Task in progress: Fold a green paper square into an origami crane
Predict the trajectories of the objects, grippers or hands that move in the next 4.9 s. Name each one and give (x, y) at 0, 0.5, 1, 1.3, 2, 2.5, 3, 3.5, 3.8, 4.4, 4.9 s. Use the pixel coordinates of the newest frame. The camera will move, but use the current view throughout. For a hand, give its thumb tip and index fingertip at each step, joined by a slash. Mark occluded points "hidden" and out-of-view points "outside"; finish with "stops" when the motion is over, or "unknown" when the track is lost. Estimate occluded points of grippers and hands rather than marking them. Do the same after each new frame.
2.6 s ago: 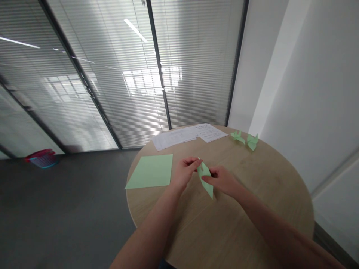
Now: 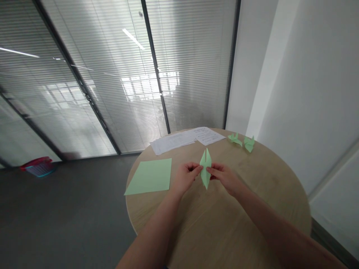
green origami crane: (206, 169) (207, 171) (208, 169) (204, 168) (205, 168) (204, 172) (203, 174) (207, 179) (208, 179) (208, 181) (204, 187)
left hand: (202, 166)/(202, 170) (203, 168)/(203, 169) (204, 169)/(204, 169) (203, 169)/(199, 171) (209, 170)/(208, 172) (200, 164)/(198, 162) (200, 165)/(199, 166) (203, 165)/(200, 169) (203, 166)/(199, 162) (206, 168)/(206, 172) (192, 158)/(192, 162)
right hand: (205, 168)/(203, 171) (204, 171)/(201, 170) (205, 169)/(206, 171) (203, 172)/(201, 171) (207, 168)/(211, 164) (204, 172)/(206, 173) (204, 175)/(206, 174) (203, 172)/(201, 175) (203, 172)/(203, 176) (203, 173)/(205, 179) (200, 180)/(205, 187)

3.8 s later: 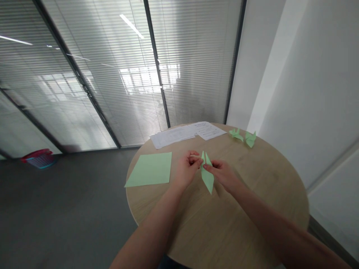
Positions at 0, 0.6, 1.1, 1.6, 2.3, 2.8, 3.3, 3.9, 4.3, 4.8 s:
green origami crane: (208, 173) (207, 175) (204, 181) (208, 176) stops
left hand: (203, 160)/(199, 156) (206, 162)/(206, 166) (192, 152)/(192, 156) (204, 162)/(203, 164) (191, 152)/(191, 157) (201, 161)/(201, 158) (200, 164)/(199, 161) (200, 162)/(202, 160) (202, 161)/(202, 163) (202, 160)/(199, 161)
right hand: (203, 166)/(202, 170) (203, 167)/(204, 173) (199, 174)/(204, 180) (202, 168)/(203, 172) (200, 171)/(201, 175) (203, 166)/(200, 170) (202, 169)/(200, 175) (203, 164)/(201, 167) (203, 166)/(199, 167) (202, 167)/(199, 169)

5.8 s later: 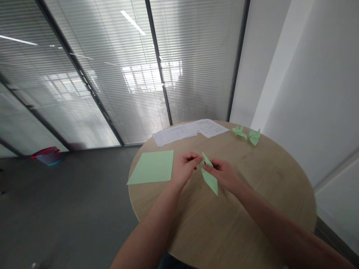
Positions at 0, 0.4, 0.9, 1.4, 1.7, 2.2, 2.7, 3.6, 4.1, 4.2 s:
green origami crane: (209, 175) (209, 167) (210, 169) (207, 165) (207, 168) (207, 167) (206, 165) (207, 161) (202, 163) (202, 165)
right hand: (202, 166)/(201, 169) (207, 160)/(203, 164) (206, 161)/(205, 162) (210, 158)/(210, 159) (207, 163)/(206, 161) (208, 161)/(207, 164) (209, 159)/(208, 162) (212, 158)/(213, 161) (210, 160)/(208, 161) (213, 154)/(210, 155)

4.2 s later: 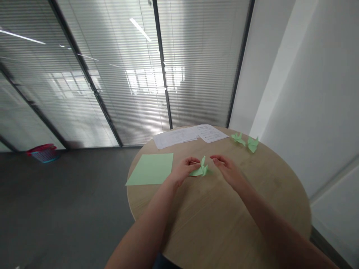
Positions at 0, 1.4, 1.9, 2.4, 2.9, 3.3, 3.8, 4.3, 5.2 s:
green origami crane: (201, 169) (207, 177) (207, 177) (204, 168) (207, 168) (207, 171) (207, 170) (205, 170) (235, 148)
left hand: (203, 166)/(200, 164) (205, 176)/(198, 179) (204, 176)/(197, 179) (203, 168)/(197, 171) (206, 167)/(200, 170) (204, 165)/(201, 165) (204, 164)/(201, 165) (203, 163)/(200, 165) (203, 170)/(206, 172)
right hand: (213, 159)/(210, 160) (209, 178)/(214, 180) (212, 178)/(216, 181) (214, 161)/(213, 162) (211, 164)/(211, 168) (209, 166)/(210, 169) (211, 164)/(210, 167) (210, 167)/(211, 169) (236, 145)/(237, 146)

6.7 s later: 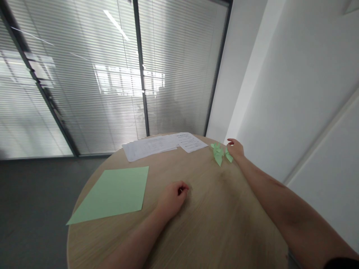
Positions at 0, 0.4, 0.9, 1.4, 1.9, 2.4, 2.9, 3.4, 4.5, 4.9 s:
green paper sheet: (114, 193) (109, 192) (172, 211) (177, 218) (178, 217) (182, 204) (192, 205) (196, 218) (197, 224) (198, 226)
left hand: (185, 190)/(189, 191) (150, 177)/(149, 175) (191, 202)/(192, 202) (162, 189)/(162, 184) (161, 193)/(161, 185) (162, 180)/(167, 179) (164, 189)/(170, 188) outside/(200, 254) (165, 247)/(176, 237) (169, 248)/(180, 241)
right hand: (227, 143)/(227, 140) (209, 173)/(202, 170) (201, 177)/(194, 173) (198, 197)/(198, 189) (197, 190)/(198, 186) (201, 179)/(201, 176) (207, 186)/(200, 186) (212, 194)/(203, 194) (217, 237)/(215, 227) (194, 221)/(182, 207)

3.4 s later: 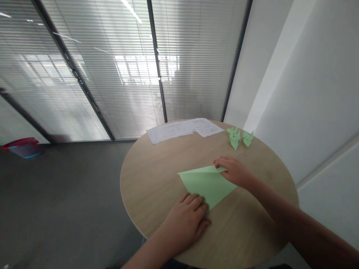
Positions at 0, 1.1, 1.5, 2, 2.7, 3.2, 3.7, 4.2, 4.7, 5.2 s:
green paper sheet: (208, 185) (208, 190) (210, 191) (210, 194) (209, 195) (209, 196) (209, 196) (208, 196) (210, 193) (201, 167)
left hand: (208, 223)/(210, 211) (184, 203)/(192, 198) (187, 204)/(195, 201) (182, 206)/(183, 201) (214, 252)/(205, 216) (215, 251)/(207, 215) (216, 250)/(207, 215) (216, 248)/(207, 215) (215, 240)/(207, 210) (176, 164)/(175, 155)
right hand: (224, 171)/(216, 170) (226, 203)/(225, 196) (206, 188)/(196, 178) (204, 195)/(193, 184) (207, 194)/(196, 185) (207, 195)/(196, 186) (207, 197)/(197, 187) (207, 198)/(192, 180) (206, 188)/(192, 171) (202, 163)/(202, 145)

